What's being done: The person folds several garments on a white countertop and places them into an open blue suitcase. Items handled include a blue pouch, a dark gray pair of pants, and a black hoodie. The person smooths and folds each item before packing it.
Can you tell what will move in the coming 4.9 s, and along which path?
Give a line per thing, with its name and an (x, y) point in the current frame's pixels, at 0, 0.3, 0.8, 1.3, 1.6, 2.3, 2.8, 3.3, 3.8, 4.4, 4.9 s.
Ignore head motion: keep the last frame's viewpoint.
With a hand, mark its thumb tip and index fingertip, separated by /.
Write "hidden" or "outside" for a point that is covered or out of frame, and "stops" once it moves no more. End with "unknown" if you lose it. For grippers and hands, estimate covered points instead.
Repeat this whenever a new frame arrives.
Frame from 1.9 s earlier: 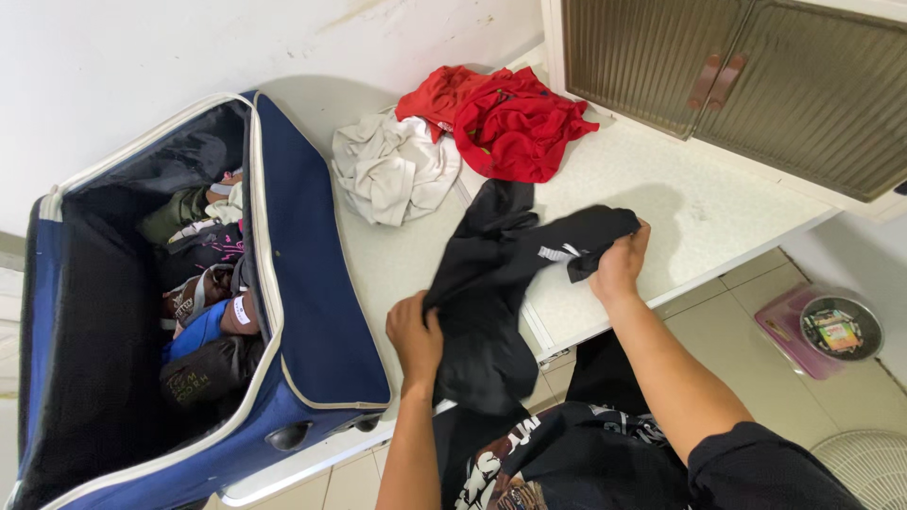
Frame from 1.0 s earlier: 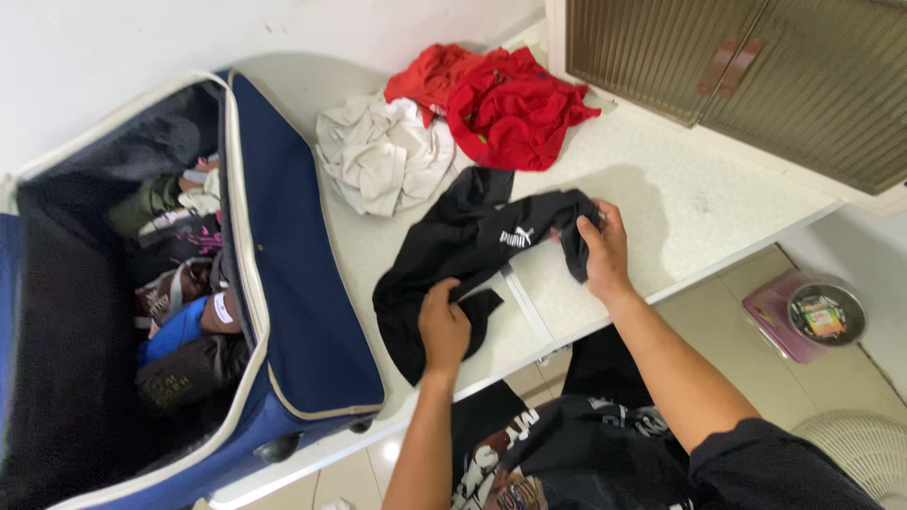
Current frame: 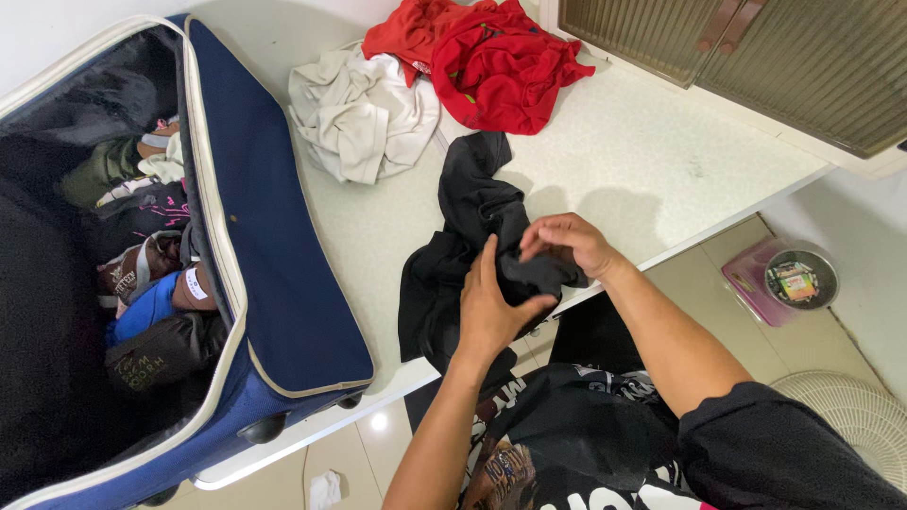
black Puma T-shirt: (468, 252) (476, 264) (418, 271) (447, 250) (506, 240) (452, 220) (447, 225) (427, 226) (448, 221) (484, 253) (497, 262)
left hand: (544, 298)/(491, 241) (432, 259)/(447, 250) (344, 280)/(375, 245) (323, 307)/(342, 288) (381, 322)/(412, 303) (414, 305)/(412, 268) (533, 322)/(510, 252) (485, 271)/(475, 242) (460, 282)/(458, 249) (465, 299)/(454, 272) (434, 285)/(406, 263)
right hand: (543, 229)/(526, 240) (561, 200)/(545, 204) (484, 243)/(489, 192) (654, 41)/(652, 30) outside (533, 166)/(541, 149) (518, 200)/(516, 199) (481, 245)/(478, 256) (556, 171)/(548, 175) (574, 165)/(585, 151) (548, 201)/(559, 162)

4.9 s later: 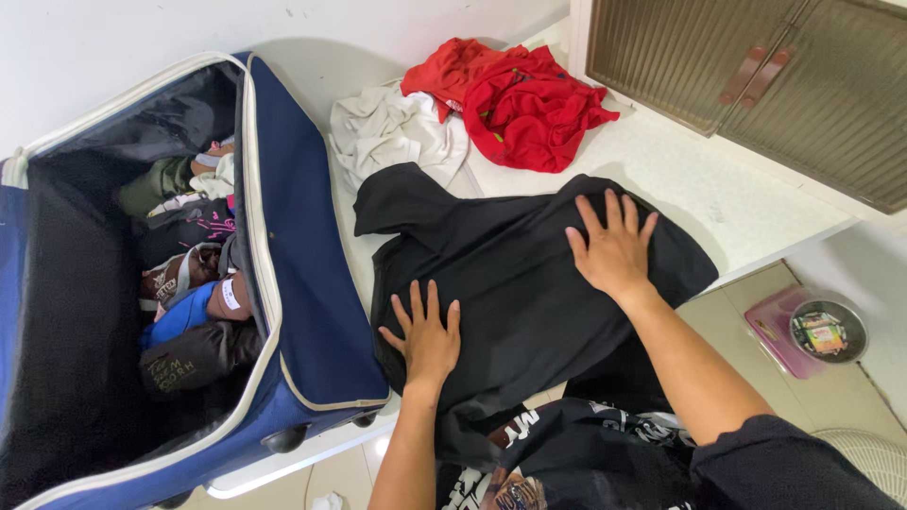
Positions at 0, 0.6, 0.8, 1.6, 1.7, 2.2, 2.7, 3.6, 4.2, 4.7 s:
black Puma T-shirt: (517, 290) (524, 291) (525, 290) (533, 276) (529, 276) (527, 280) stops
left hand: (455, 307)/(429, 285) (474, 301)/(450, 282) (474, 302)/(453, 283) (474, 300)/(457, 279) (476, 300)/(456, 274) (507, 353)/(473, 316) (425, 249)/(403, 233) (400, 232)/(363, 210) (388, 227)/(334, 230) (371, 200)/(340, 195)
right hand: (570, 235)/(582, 200) (599, 202)/(613, 203) (574, 188)/(588, 186) (634, 125)/(650, 103) (616, 137)/(627, 119) (569, 225)/(592, 189) (592, 194)/(607, 167) (598, 175)/(612, 145) (608, 170)/(620, 153) (606, 170)/(624, 146)

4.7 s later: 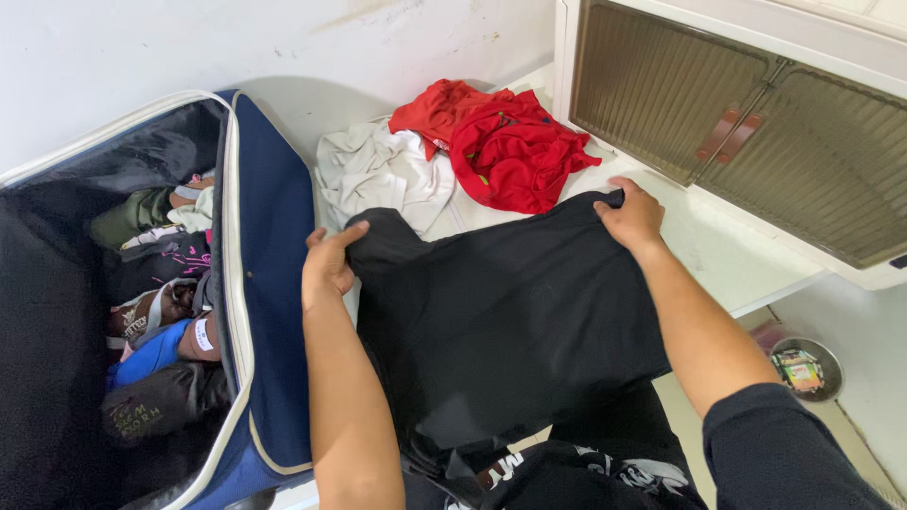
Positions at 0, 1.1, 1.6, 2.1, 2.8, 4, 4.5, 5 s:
black Puma T-shirt: (517, 319) (537, 321) (549, 346) (550, 341) (516, 316) stops
left hand: (363, 232)/(332, 226) (351, 297)/(315, 266) (379, 399)/(379, 363) (460, 340)/(454, 314) (423, 286)/(397, 265) (462, 311)/(461, 296) (457, 302)/(451, 295) (457, 304)/(452, 296)
right hand: (598, 205)/(615, 182) (671, 210)/(679, 205) (708, 261)/(706, 260) (647, 263)/(664, 254) (570, 225)/(580, 205) (631, 249)/(625, 236) (631, 248)/(628, 235) (643, 230)/(643, 224)

